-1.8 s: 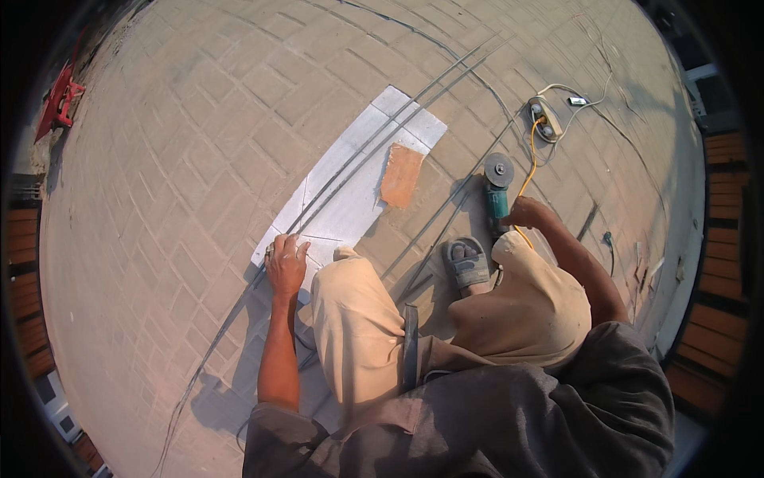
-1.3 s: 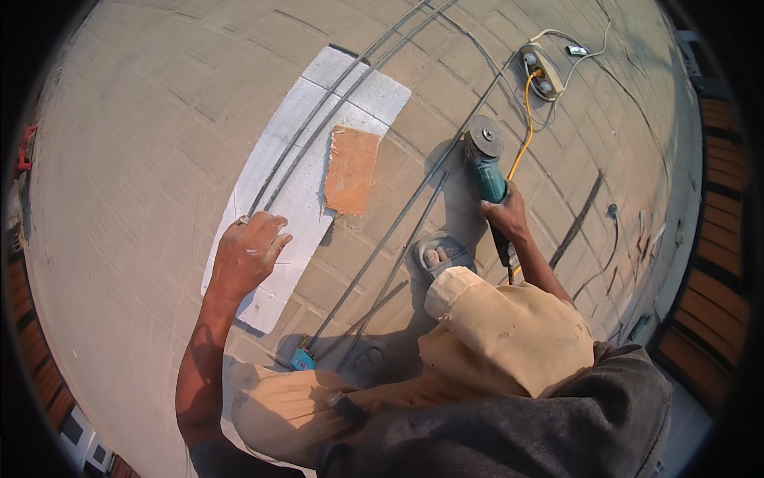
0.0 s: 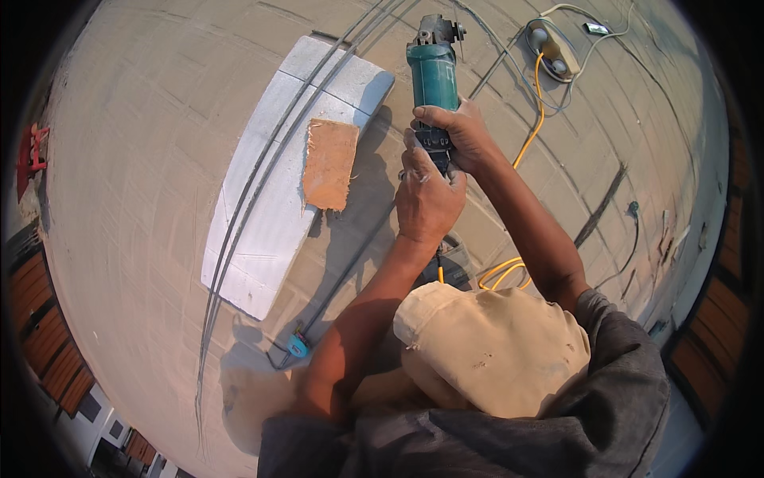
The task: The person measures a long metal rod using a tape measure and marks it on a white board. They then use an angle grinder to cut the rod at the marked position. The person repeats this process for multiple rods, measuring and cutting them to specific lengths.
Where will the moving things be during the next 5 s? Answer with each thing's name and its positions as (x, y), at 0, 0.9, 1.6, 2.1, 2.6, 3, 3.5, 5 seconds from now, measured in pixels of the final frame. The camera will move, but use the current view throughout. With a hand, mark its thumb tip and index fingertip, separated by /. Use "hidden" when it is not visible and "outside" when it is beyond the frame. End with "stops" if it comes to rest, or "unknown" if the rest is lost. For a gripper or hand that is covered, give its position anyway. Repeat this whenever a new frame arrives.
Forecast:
teal angle grinder: (436, 105) (438, 102) (438, 104) (440, 128) (443, 127) (438, 132) (448, 130) (446, 142)
left hand: (456, 169)/(412, 134) (457, 165)/(421, 144) (458, 168)/(421, 144) (461, 97)/(438, 104) (440, 82)/(441, 89) (440, 97)/(433, 98) (458, 104)/(444, 102) (449, 113)/(453, 115)
right hand: (420, 111)/(429, 102) (424, 116)/(430, 106) (427, 117)/(428, 111) (431, 146)/(435, 111) (487, 169)/(451, 165) (474, 164)/(444, 172) (486, 173)/(458, 171) (482, 184)/(450, 174)

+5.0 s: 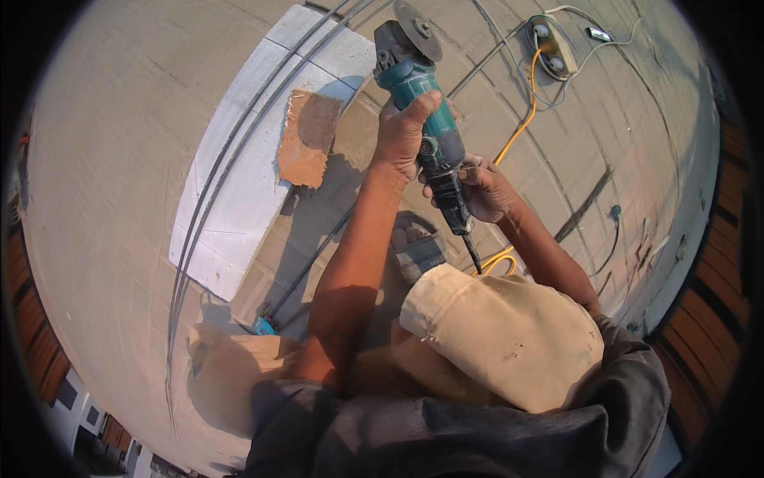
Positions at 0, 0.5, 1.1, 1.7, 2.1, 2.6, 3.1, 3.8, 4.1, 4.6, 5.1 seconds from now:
teal angle grinder: (430, 125) (441, 112) (432, 95) (435, 89) (476, 84) (481, 88) (493, 81) (494, 97) (517, 96) (457, 48) (418, 55)
long thin metal rod: (245, 115) (245, 115) (245, 115) (227, 123) (226, 118) (241, 121) (252, 110) (259, 78) (255, 77) (255, 72) (278, 54)
long thin metal rod: (255, 122) (255, 122) (255, 122) (243, 130) (246, 128) (253, 128) (265, 122) (304, 92) stops
left hand: (436, 95)/(439, 97) (467, 91)/(428, 88) (237, 142)/(222, 130) (233, 171)/(229, 169) (233, 169)/(216, 159) (229, 183)/(215, 181) (239, 169)/(225, 169) (267, 92)/(256, 95) (269, 82)/(264, 72) (283, 121)/(242, 77) (276, 122)/(242, 87)
right hand: (465, 172)/(431, 159) (445, 166)/(449, 110) (433, 121)/(423, 86) (451, 110)/(410, 87) (481, 111)/(452, 86) (487, 112)/(461, 93) (499, 105)/(472, 87) (497, 118)/(475, 100) (518, 125)/(497, 91) (459, 77)/(440, 43) (419, 76)/(403, 56)

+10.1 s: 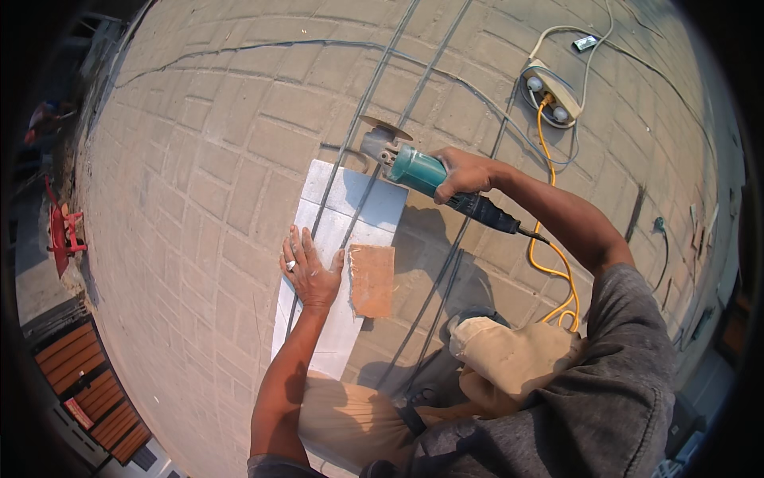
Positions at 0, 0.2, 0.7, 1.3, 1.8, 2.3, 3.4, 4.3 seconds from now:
teal angle grinder: (432, 177) (426, 174) (430, 176) (431, 175) (431, 176) (404, 184) (437, 117) (374, 181)
right hand: (440, 202)/(423, 180) (434, 200)/(418, 179) (437, 201)/(421, 179) (438, 200)/(422, 182) (439, 200)/(424, 181) (414, 213)/(397, 184) (442, 134)/(430, 123) (374, 201)/(372, 181)

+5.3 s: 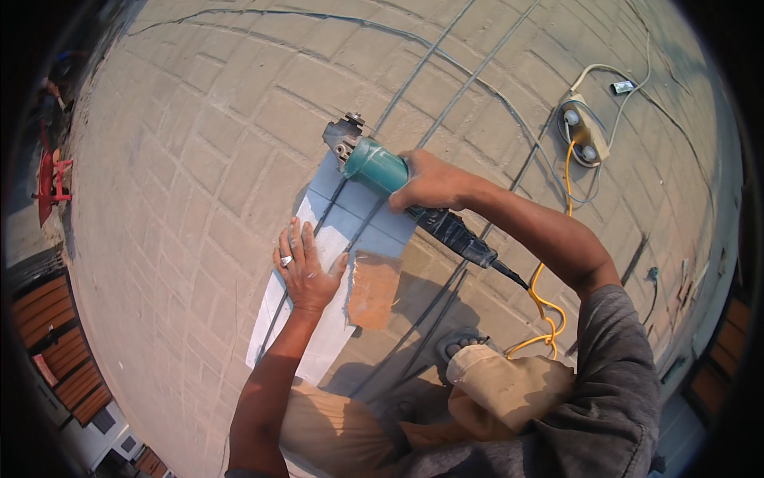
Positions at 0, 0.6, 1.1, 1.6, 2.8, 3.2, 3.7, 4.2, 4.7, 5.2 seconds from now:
right hand: (394, 206)/(396, 184) (398, 204)/(398, 181) (397, 200)/(398, 184) (402, 198)/(401, 185) (412, 201)/(409, 189) (406, 202)/(401, 182) (411, 204)/(407, 190) (398, 198)/(396, 184) (403, 204)/(401, 186) (396, 199)/(396, 188)

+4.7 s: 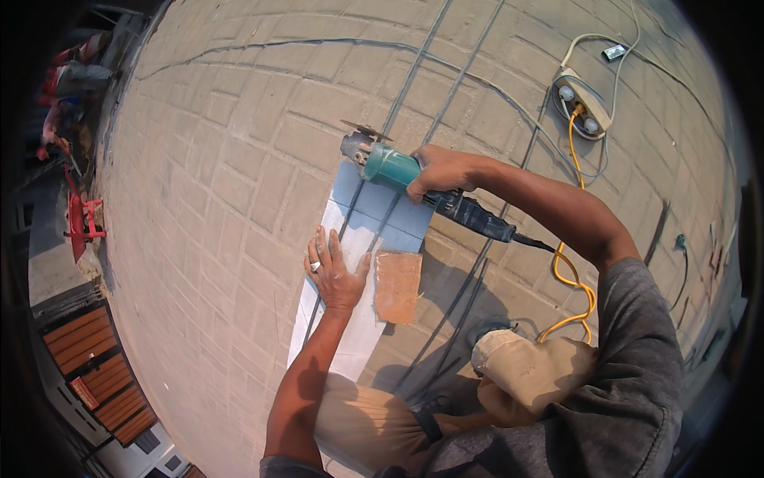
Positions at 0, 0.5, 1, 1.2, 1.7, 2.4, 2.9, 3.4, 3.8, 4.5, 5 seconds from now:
teal angle grinder: (413, 178) (407, 174) (410, 175) (409, 174) (410, 175) (409, 175) (410, 178) (482, 126) (457, 157) (463, 164) (523, 161)
left hand: (366, 256)/(331, 230) (365, 256)/(331, 231) (366, 256)/(331, 230) (365, 256)/(332, 230) (366, 256)/(331, 231) (366, 255)/(332, 230) (367, 254)/(332, 229) (365, 247)/(331, 224) (491, 235)/(439, 196) (489, 224)/(439, 201) (450, 228)/(418, 206)
right hand: (413, 201)/(412, 185) (406, 198)/(408, 188) (409, 197)/(410, 188) (409, 200)/(409, 184) (410, 199)/(410, 189) (409, 198)/(410, 188) (410, 203)/(407, 187) (473, 128)/(451, 111) (433, 146)/(438, 138) (439, 156)/(450, 151) (507, 178)/(515, 148)

